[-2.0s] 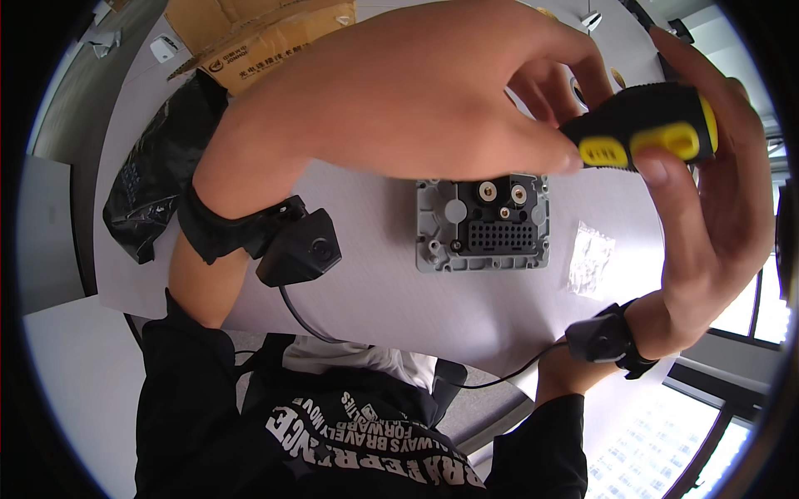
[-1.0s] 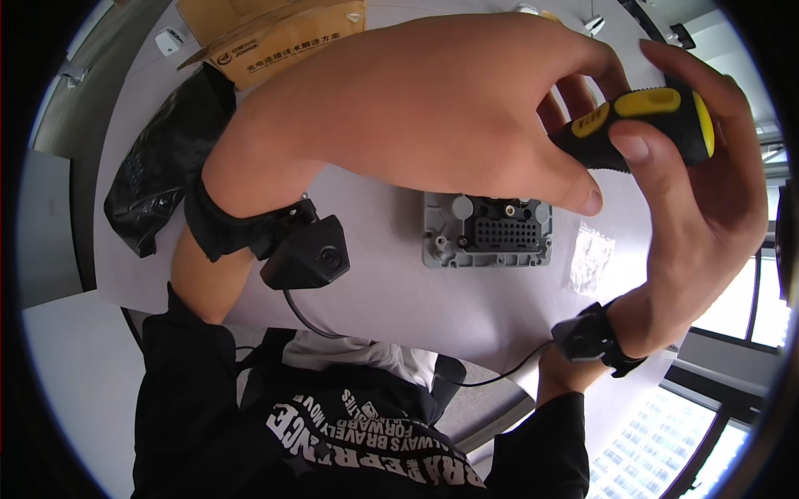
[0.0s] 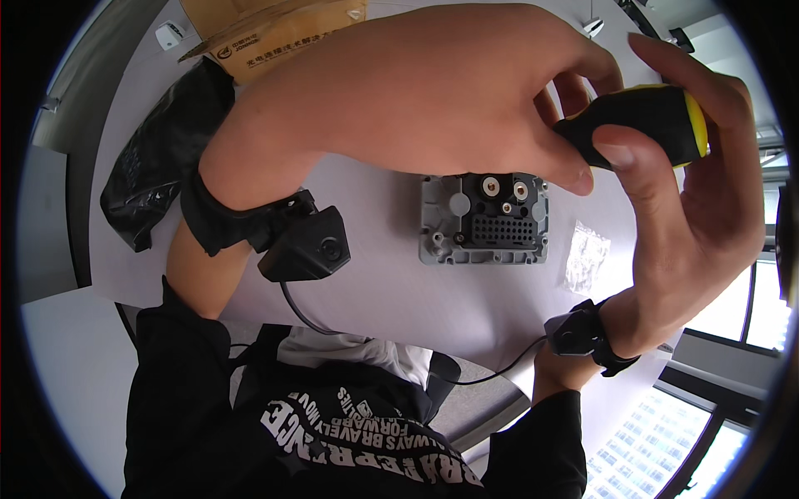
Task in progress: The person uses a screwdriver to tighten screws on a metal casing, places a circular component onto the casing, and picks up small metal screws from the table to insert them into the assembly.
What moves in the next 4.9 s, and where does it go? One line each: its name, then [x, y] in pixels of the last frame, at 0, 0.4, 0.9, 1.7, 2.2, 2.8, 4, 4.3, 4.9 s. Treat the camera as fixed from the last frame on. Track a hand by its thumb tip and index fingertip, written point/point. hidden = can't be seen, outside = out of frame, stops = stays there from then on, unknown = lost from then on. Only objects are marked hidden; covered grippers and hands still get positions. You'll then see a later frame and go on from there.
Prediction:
black and yellow screwdriver: [593, 132] [596, 114] [592, 124] [620, 104] [546, 104] [550, 147] [555, 164] [556, 164] [532, 154]
left hand: [628, 165]/[619, 103] [639, 177]/[628, 102] [589, 191]/[597, 84] [502, 200]/[527, 83] [428, 239]/[445, 128] [451, 244]/[449, 146] [463, 252]/[455, 158] [465, 250]/[452, 156] [461, 268]/[455, 149]
right hand: [604, 133]/[643, 45] [653, 127]/[671, 42] [603, 155]/[641, 71] [656, 75]/outside [621, 72]/outside [613, 82]/[596, 54] [707, 94]/[652, 143] [709, 106]/[648, 123] [648, 80]/[563, 93]

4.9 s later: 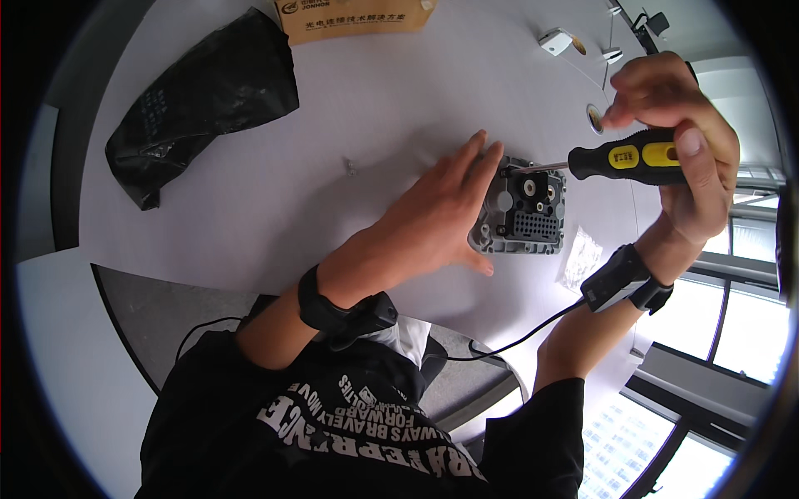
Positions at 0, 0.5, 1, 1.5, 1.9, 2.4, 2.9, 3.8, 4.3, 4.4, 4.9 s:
black and yellow screwdriver: [604, 161] [593, 149] [600, 171] [600, 172] [600, 171] [599, 175] [605, 159] stops
gray metal casing with black connector insert: [518, 206] [524, 208] [524, 205] [523, 204] [524, 203] [524, 197] [525, 196] [529, 198] stops
left hand: [481, 255]/[495, 143] [485, 252]/[500, 156] [481, 247]/[502, 164] [478, 244]/[500, 159] [479, 245]/[501, 160] [487, 235]/[494, 152] [487, 239]/[496, 152] [493, 247]/[501, 157] [492, 249]/[502, 159] [491, 249]/[502, 158] [491, 236]/[500, 160]
right hand: [694, 132]/[634, 123] [730, 108]/[690, 153] [739, 158]/[694, 187] [737, 168]/[688, 170] [736, 167]/[692, 156] [735, 167]/[683, 140] [713, 132]/[679, 133] [720, 140]/[693, 181] [719, 155]/[694, 187] [718, 162]/[692, 190] [722, 146]/[701, 185]

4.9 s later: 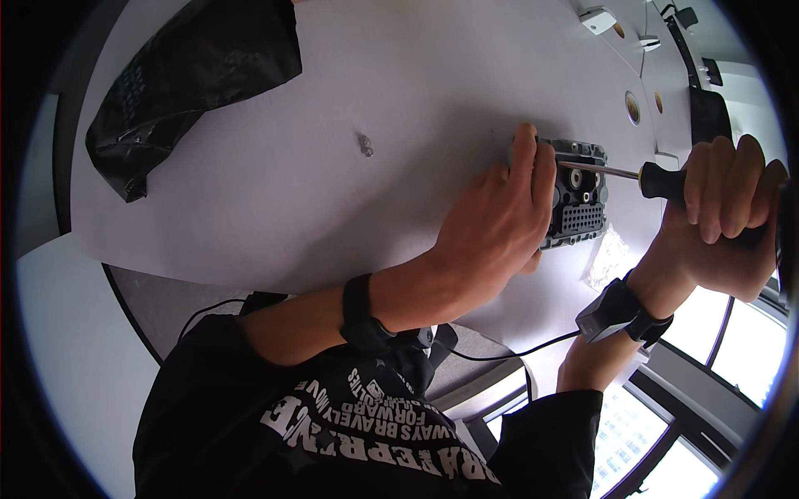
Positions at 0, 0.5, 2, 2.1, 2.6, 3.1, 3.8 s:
black and yellow screwdriver: [660, 182] [665, 195] [760, 274] [758, 278] [740, 265] [708, 245] [706, 248]
small metal screw: [365, 143] [365, 143] hidden [343, 136] [560, 176] [577, 213] [576, 207]
left hand: [517, 231]/[534, 150] [524, 230]/[533, 144] [338, 134]/[339, 117] [337, 141]/[340, 120] [550, 178]/[551, 160] [559, 218]/[580, 193] [562, 210]/[577, 196]

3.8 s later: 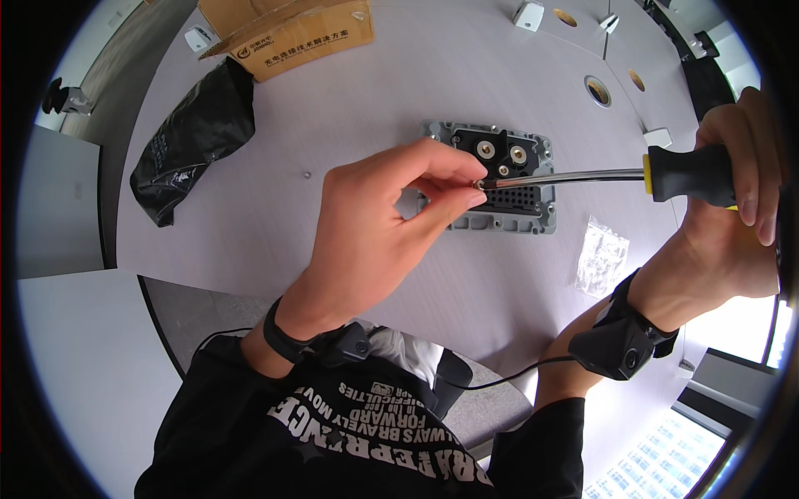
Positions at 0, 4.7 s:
left hand: [466, 192]/[472, 172] [439, 193]/[468, 168]

